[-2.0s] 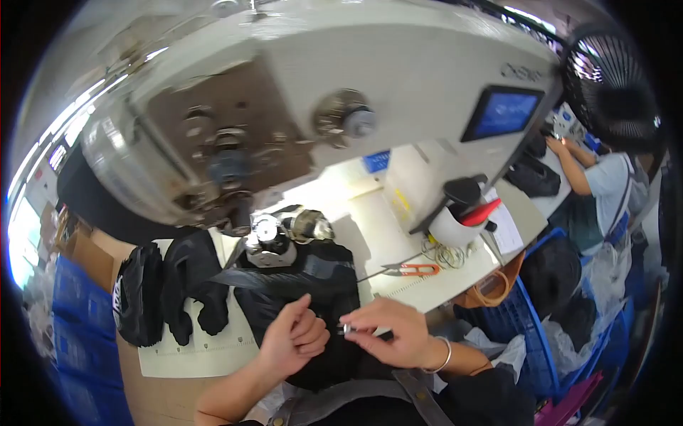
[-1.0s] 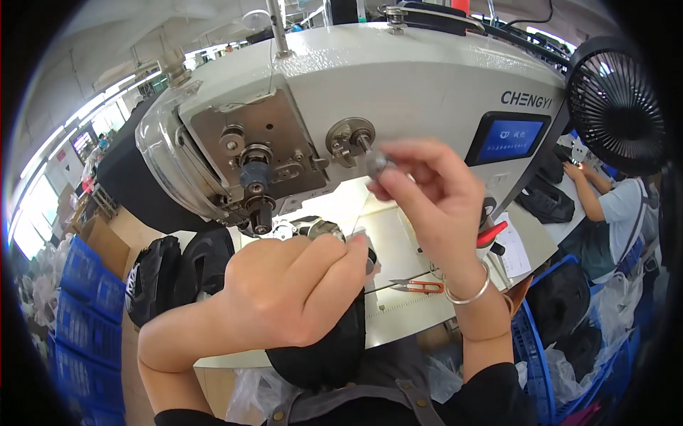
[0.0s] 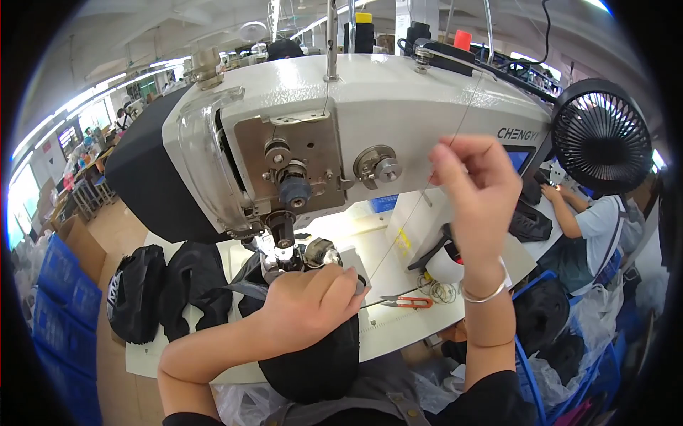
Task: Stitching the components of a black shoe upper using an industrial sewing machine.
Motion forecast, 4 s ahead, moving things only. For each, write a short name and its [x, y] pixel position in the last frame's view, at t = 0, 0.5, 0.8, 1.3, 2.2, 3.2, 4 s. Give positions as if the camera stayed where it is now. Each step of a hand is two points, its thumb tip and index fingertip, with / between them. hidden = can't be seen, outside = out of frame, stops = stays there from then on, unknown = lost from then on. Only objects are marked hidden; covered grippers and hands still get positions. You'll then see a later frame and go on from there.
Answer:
empty silver bobbin: [388, 169] [388, 169] [388, 169] [414, 150] [416, 176] [403, 189] [403, 182]
bobbin wound with black thread: [360, 283] hidden hidden hidden hidden [335, 260] [330, 243]
left hand: [353, 294]/[348, 278] [350, 290]/[336, 292] [345, 265]/[341, 269] [360, 233]/[359, 249] [343, 264]/[339, 274] [300, 253]/[298, 273] [286, 235]/[286, 246]
right hand: [442, 159]/[444, 140] [385, 222]/[387, 222] [386, 196]/[392, 201] [411, 183]/[416, 182] [421, 186]/[420, 162] [407, 204]/[409, 191] [405, 192]/[403, 170]

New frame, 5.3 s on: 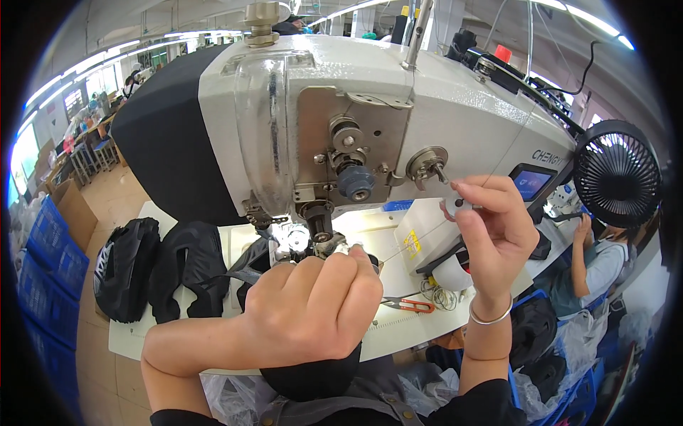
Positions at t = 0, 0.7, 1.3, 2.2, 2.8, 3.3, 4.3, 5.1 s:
empty silver bobbin: [456, 204] [439, 175] [437, 170] [437, 170] hidden hidden [440, 173] hidden
bobbin wound with black thread: [372, 262] hidden hidden [469, 118] hidden hidden hidden hidden
left hand: [353, 270]/[348, 257] [361, 206]/[366, 189] [453, 77]/[427, 52] [452, 118]/[451, 93] [427, 122]/[435, 104] [425, 128]/[436, 115] [433, 116]/[458, 97] [417, 175]/[414, 160]
right hand: [457, 210]/[460, 189] [453, 184]/[460, 167] [478, 154]/[486, 151] [441, 191]/[452, 193] [436, 192]/[451, 200] [452, 193]/[464, 198] [429, 189]/[452, 164] [365, 303]/[364, 269]

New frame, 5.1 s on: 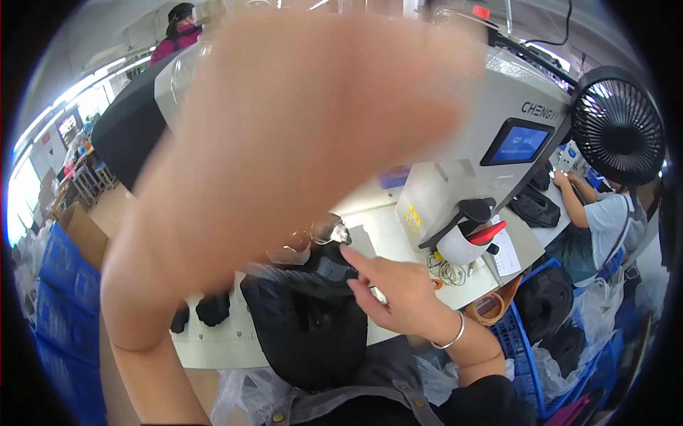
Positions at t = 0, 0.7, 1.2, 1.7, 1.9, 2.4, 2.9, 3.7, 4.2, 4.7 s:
bobbin wound with black thread: hidden [323, 370] [332, 359] [333, 352] [329, 350] [325, 350] [318, 348] [330, 355] hidden hidden
small metal bobbin case: hidden [294, 382] [313, 352] [328, 345] [328, 348] [325, 349] [320, 344] [331, 353] [333, 345] [315, 229]
left hand: [378, 134]/[365, 117] [323, 376]/[321, 372] [317, 348]/[330, 329] [326, 356]/[335, 334] [332, 357]/[331, 327] [325, 355]/[326, 341] [322, 352]/[321, 334] [330, 360]/[322, 339] [329, 353]/[335, 334] [330, 356]/[342, 346]
right hand: [360, 283]/[352, 246] [334, 370]/[334, 363] [346, 359]/[348, 354] [344, 356]/[346, 352] [339, 353]/[342, 349] [341, 350]/[345, 346] [347, 346]/[349, 341] [339, 339]/[344, 337] [343, 347]/[337, 335] [327, 240]/[324, 230]

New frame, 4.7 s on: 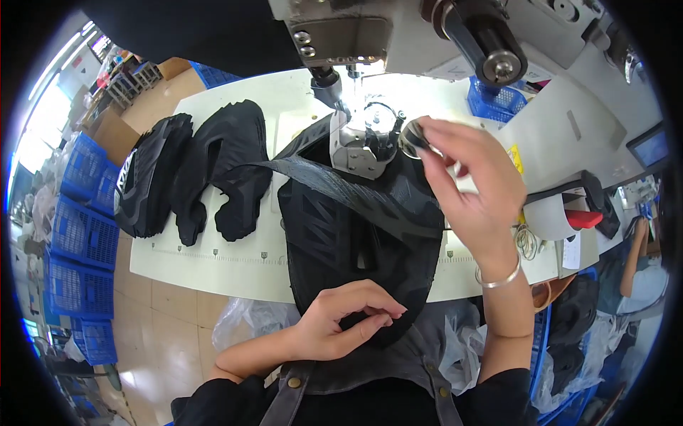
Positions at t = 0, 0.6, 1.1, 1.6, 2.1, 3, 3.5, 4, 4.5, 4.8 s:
black shoe upper: [347, 192] [347, 192] [347, 192] [347, 192] [347, 192] [305, 213] [327, 207] [328, 206] [341, 182] [335, 177]
shiny metal hook cover: [418, 142] [418, 142] [418, 142] [418, 142] [418, 142] [367, 123] [388, 127] [388, 127] [388, 127] hidden
left hand: [379, 318]/[399, 309] [323, 271]/[341, 265] [285, 233]/[316, 240] [272, 231]/[304, 235] [223, 160]/[277, 198] [250, 208]/[258, 192] [238, 195]/[285, 173] [304, 215]/[326, 186] [337, 166]/[356, 163] [316, 165]/[332, 151]
right hand: [426, 156]/[433, 140] [406, 131]/[397, 122] [402, 137]/[394, 129] [410, 146]/[384, 122] [458, 242]/[455, 225] [404, 189]/[415, 139] [616, 236]/[617, 224] unknown

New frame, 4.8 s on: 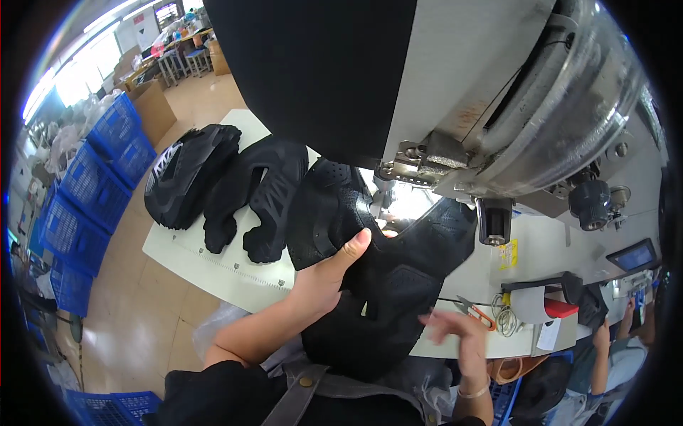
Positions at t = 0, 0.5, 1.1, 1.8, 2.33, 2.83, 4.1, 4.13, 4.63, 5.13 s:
black shoe upper: [374, 240] [393, 241] [408, 241] [417, 239] [424, 246] [424, 251] [410, 244] [410, 246] [411, 249] [414, 251]
left hand: [369, 232]/[381, 222] [369, 228]/[376, 217] [380, 236]/[380, 225] [381, 211]/[383, 197] [385, 194]/[389, 191] [389, 202]/[386, 201] [392, 198]/[385, 203] [392, 198]/[385, 203] [388, 196]/[383, 203] [391, 195]/[389, 203]
right hand: [477, 323]/[450, 319] [454, 253]/[449, 234] [456, 261]/[442, 245] [439, 259]/[422, 252] [433, 267]/[396, 277] [495, 277]/[495, 260] unknown

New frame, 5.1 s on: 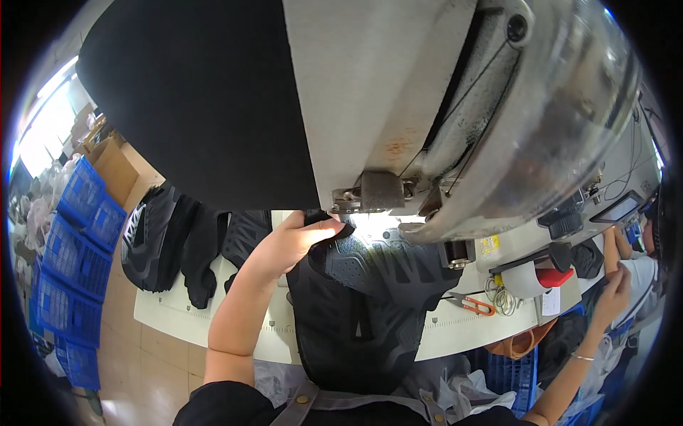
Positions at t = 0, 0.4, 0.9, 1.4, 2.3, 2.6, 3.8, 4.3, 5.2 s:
black shoe upper: [379, 266] [378, 263] [376, 265] [380, 267] [376, 268] [358, 271] [376, 268] stops
left hand: [342, 220]/[342, 227] [338, 221]/[337, 226] [338, 223]/[339, 228] [340, 223]/[339, 227] [341, 218]/[336, 217] [319, 228]/[324, 226] [333, 229]/[338, 226] [335, 224]/[336, 220] [340, 226]/[337, 226]
right hand: [620, 274]/[621, 266] [446, 225]/[454, 204] [424, 231]/[416, 213] [624, 262]/[627, 253] [633, 213]/[632, 201] [647, 218]/[650, 208] [633, 218]/[635, 209] [541, 276]/[555, 249] [452, 255]/[456, 230]

